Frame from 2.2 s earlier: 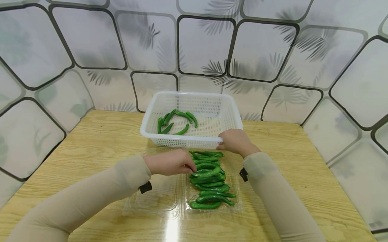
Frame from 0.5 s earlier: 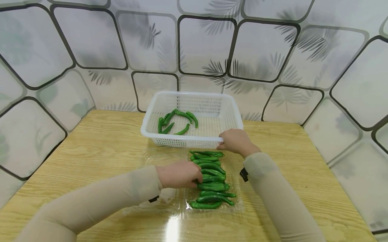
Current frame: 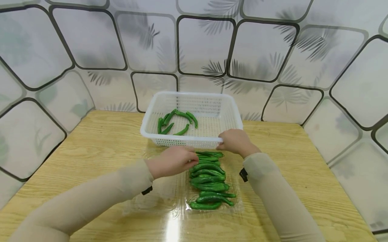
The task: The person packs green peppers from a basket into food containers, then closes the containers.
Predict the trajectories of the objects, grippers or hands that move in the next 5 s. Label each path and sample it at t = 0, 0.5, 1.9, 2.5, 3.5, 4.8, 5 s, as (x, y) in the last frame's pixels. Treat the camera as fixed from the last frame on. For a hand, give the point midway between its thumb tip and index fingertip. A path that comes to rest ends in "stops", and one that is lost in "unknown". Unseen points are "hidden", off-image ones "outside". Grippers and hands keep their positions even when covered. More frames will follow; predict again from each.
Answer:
pair of long green peppers: hidden hidden hidden hidden (168, 132) (177, 129) (179, 131)
left hand: (197, 165) (175, 132) (173, 132) (169, 135) (164, 131) (175, 128) (176, 130)

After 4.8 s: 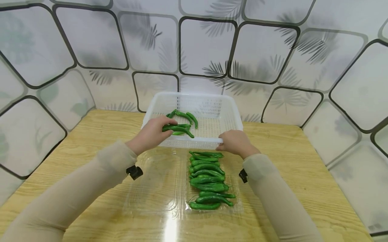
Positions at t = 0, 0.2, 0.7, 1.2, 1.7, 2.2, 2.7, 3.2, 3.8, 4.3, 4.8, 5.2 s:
pair of long green peppers: (178, 129) (180, 131) (185, 139) (191, 148) (194, 156) (198, 158) (200, 165) (207, 174) (212, 184) (215, 188) (215, 193) (215, 196)
left hand: (176, 128) (177, 130) (183, 139) (189, 147) (192, 154) (195, 158) (198, 164) (203, 174) (207, 182) (211, 187) (210, 192) (210, 193)

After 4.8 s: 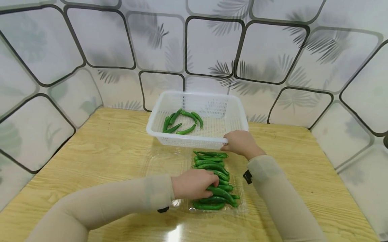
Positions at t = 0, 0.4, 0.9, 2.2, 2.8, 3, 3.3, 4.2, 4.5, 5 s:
dark green tapered pepper: (174, 128) (174, 128) hidden (178, 125) (179, 131) (180, 126) (181, 124) (194, 121) (201, 124) (207, 132)
left hand: (213, 192) (214, 193) (193, 139) (179, 129) (173, 134) (174, 130) (175, 126) (188, 123) (195, 126) (201, 133)

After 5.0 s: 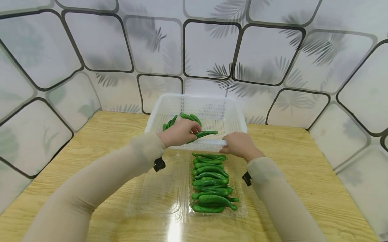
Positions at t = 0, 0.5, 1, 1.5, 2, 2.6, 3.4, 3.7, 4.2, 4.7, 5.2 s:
dark green tapered pepper: (206, 134) (209, 141) (212, 150) (216, 164) (218, 177) (220, 194) (220, 201) (218, 204) (217, 206) (212, 206) (212, 206)
left hand: (199, 135) (202, 142) (205, 152) (208, 165) (211, 178) (212, 194) (211, 202) (209, 206) (206, 207) (212, 173) (195, 131)

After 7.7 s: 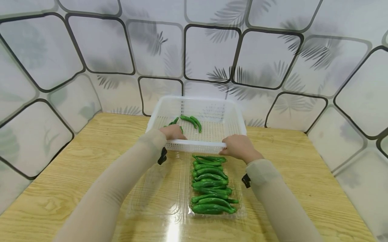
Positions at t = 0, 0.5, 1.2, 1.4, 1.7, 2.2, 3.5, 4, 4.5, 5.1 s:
curved light green pepper: (181, 131) (183, 128) (185, 125) (188, 126) (192, 128) (199, 133) (211, 155) (211, 166) (211, 170) (211, 171)
left hand: (184, 140) (180, 131) (182, 127) (184, 128) (189, 129) (193, 135) (202, 156) (203, 167) (203, 171) (203, 173)

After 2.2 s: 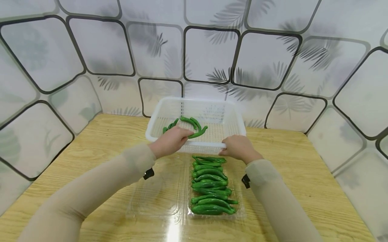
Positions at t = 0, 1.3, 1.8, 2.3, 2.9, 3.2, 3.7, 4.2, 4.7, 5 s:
curved light green pepper: (198, 134) (210, 156) (211, 167) (211, 171) (211, 172) stops
left hand: (192, 135) (202, 156) (202, 168) (203, 172) (203, 174) (203, 171) (185, 126) (174, 129) (171, 131) (171, 132)

